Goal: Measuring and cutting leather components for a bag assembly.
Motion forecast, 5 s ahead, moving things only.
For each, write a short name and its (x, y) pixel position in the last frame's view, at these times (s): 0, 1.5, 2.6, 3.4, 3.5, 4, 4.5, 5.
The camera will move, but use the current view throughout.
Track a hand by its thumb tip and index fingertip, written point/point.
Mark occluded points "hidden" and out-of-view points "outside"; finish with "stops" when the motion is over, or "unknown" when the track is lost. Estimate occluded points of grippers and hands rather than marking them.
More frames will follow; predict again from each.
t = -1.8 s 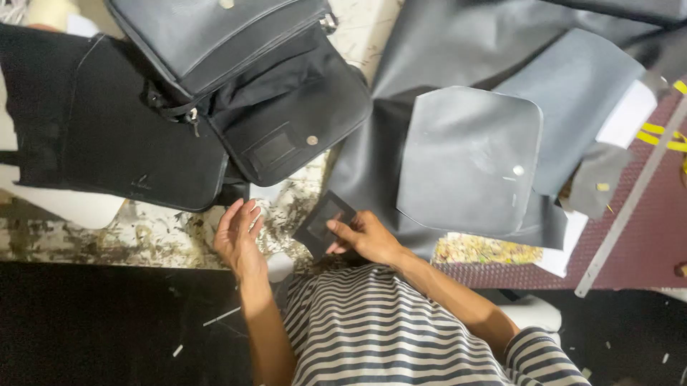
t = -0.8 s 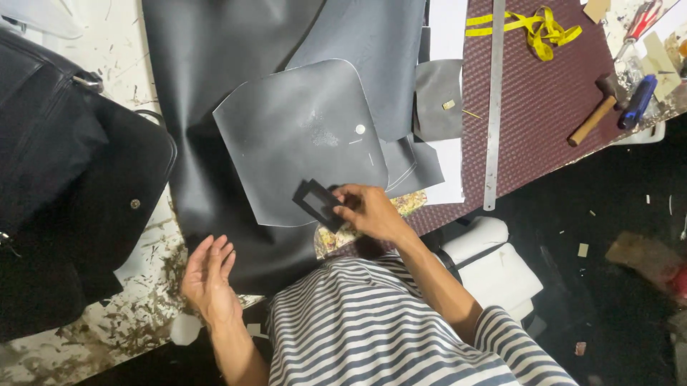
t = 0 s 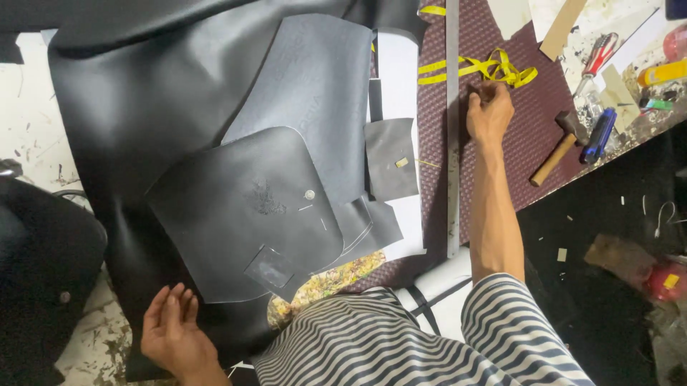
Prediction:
long steel ruler: (453, 123) hidden (152, 151) (162, 147) stops
left hand: (171, 295)/(167, 290) (69, 307)/(80, 297) (90, 307)/(104, 310) (92, 305)/(104, 326) (85, 308)/(102, 324) (86, 311)/(108, 337) (83, 311)/(97, 307) (95, 307)/(103, 329)

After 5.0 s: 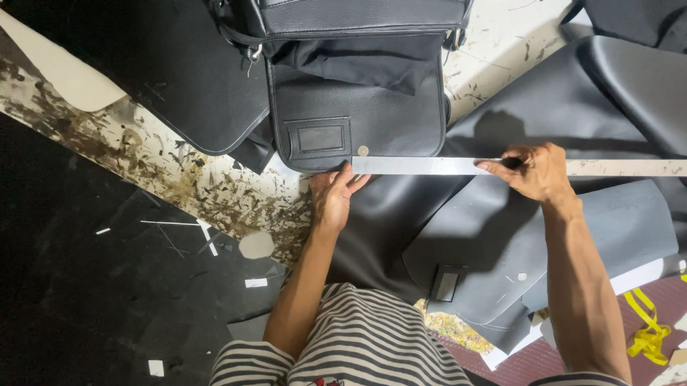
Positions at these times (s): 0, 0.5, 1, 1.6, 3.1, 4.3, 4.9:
long steel ruler: (547, 167) (546, 165) (546, 161) (542, 156) (541, 155) outside (574, 381)
rounded leather flap panel with snap: (481, 252) (481, 252) (481, 252) (481, 252) (481, 252) (481, 252) (473, 231)
left hand: (350, 169)/(337, 188) (351, 163)/(336, 192) (350, 162)/(335, 191) (350, 161)/(344, 187) (350, 161)/(339, 190) (344, 161)/(326, 152) (402, 234)/(388, 214)
right hand: (482, 164)/(509, 166) (481, 163)/(507, 165) (481, 160)/(514, 164) (481, 157)/(517, 161) (483, 157)/(514, 159) outside (575, 385)/outside

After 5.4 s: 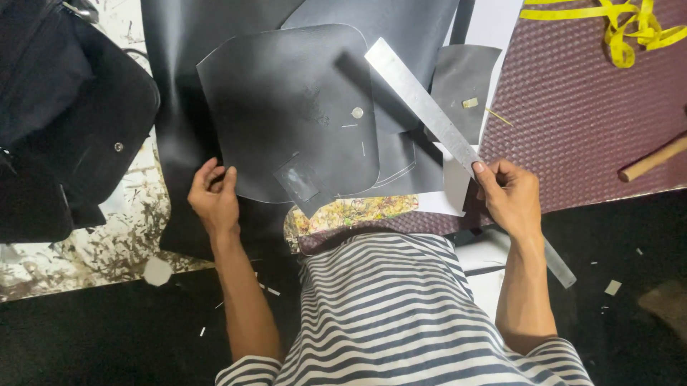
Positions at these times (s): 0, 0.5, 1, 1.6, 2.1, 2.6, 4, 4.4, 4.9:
long steel ruler: (472, 163) (449, 215) (465, 247) (466, 243) (464, 245) (465, 241) (463, 239) (463, 239) (457, 237)
rounded leather flap panel with snap: (290, 114) (309, 137) (319, 158) stops
left hand: (232, 170)/(214, 162) (272, 218)/(270, 217) (316, 189)/(314, 182) (348, 152)/(351, 133) (352, 154)/(355, 135) stops
right hand: (478, 165)/(480, 186) (447, 204)/(448, 225) (451, 226)/(460, 248) (440, 220)/(451, 239) (436, 223)/(451, 245) (439, 219)/(454, 236) stops

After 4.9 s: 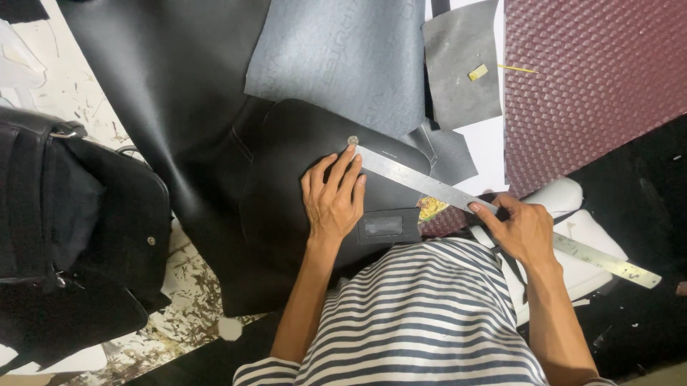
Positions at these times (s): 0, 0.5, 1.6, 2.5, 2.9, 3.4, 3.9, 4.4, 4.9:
long steel ruler: (507, 218) (501, 218) (489, 214) (484, 210) (486, 211) (487, 211) (488, 211) (491, 212) (497, 215)
thin yellow marking pen refill: (517, 69) (514, 65) (400, 133) (398, 137) (398, 137) (399, 137) (399, 136) (438, 141) hidden
right hand: (477, 206)/(497, 216) (530, 92)/(528, 64) (376, 142)/(378, 140) (372, 142)/(372, 144) (373, 141)/(373, 144) (373, 141)/(374, 144) (372, 140)/(374, 144) (432, 131)/(417, 142) (465, 208)/(475, 200)

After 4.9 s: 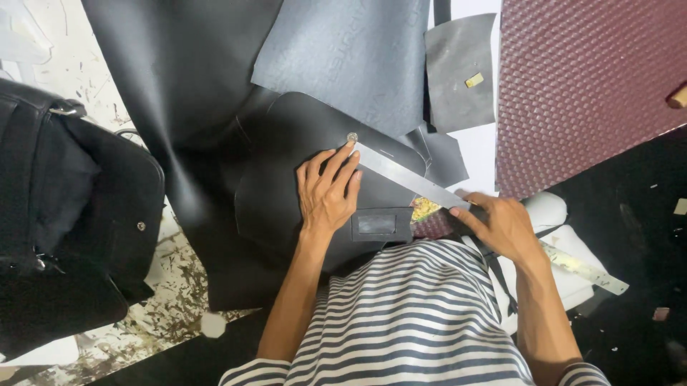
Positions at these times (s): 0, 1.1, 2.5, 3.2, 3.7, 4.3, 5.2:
long steel ruler: (485, 218) (492, 203) (482, 237) (491, 224) (488, 224) (486, 244) (474, 224)
rounded leather flap panel with snap: (327, 178) (327, 179) (305, 156) (302, 150) (302, 152) (315, 145) (320, 160)
left hand: (358, 171)/(357, 154) (298, 183)/(249, 161) (322, 150)/(316, 130) (286, 179)/(250, 161) (244, 150)/(210, 140) (270, 202)/(252, 205) (361, 178)/(356, 155)
right hand: (454, 211)/(464, 205) (484, 209)/(492, 228) (437, 225)/(451, 231) (454, 219)/(469, 224) (472, 213)/(492, 237) (461, 229)/(471, 241) (442, 212)/(458, 223)

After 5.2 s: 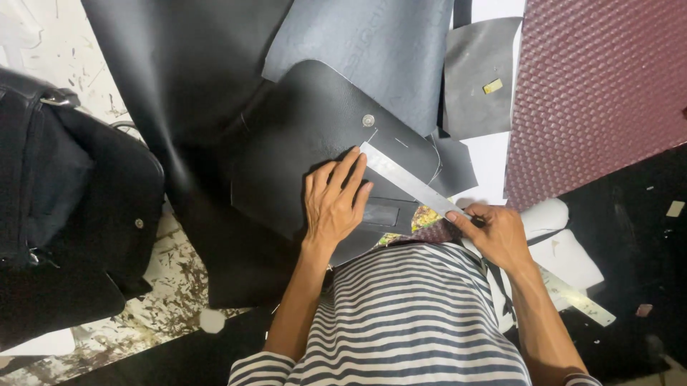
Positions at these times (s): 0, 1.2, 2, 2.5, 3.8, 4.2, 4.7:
long steel ruler: (483, 234) (479, 228) (466, 220) (463, 219) (454, 215) stops
thin yellow marking pen refill: hidden hidden (495, 180) (401, 154) (394, 158) stops
right hand: (449, 217)/(464, 228) (451, 220)/(465, 232) (547, 173)/(498, 171) (382, 150)/(390, 152) (376, 148)/(381, 152) stops

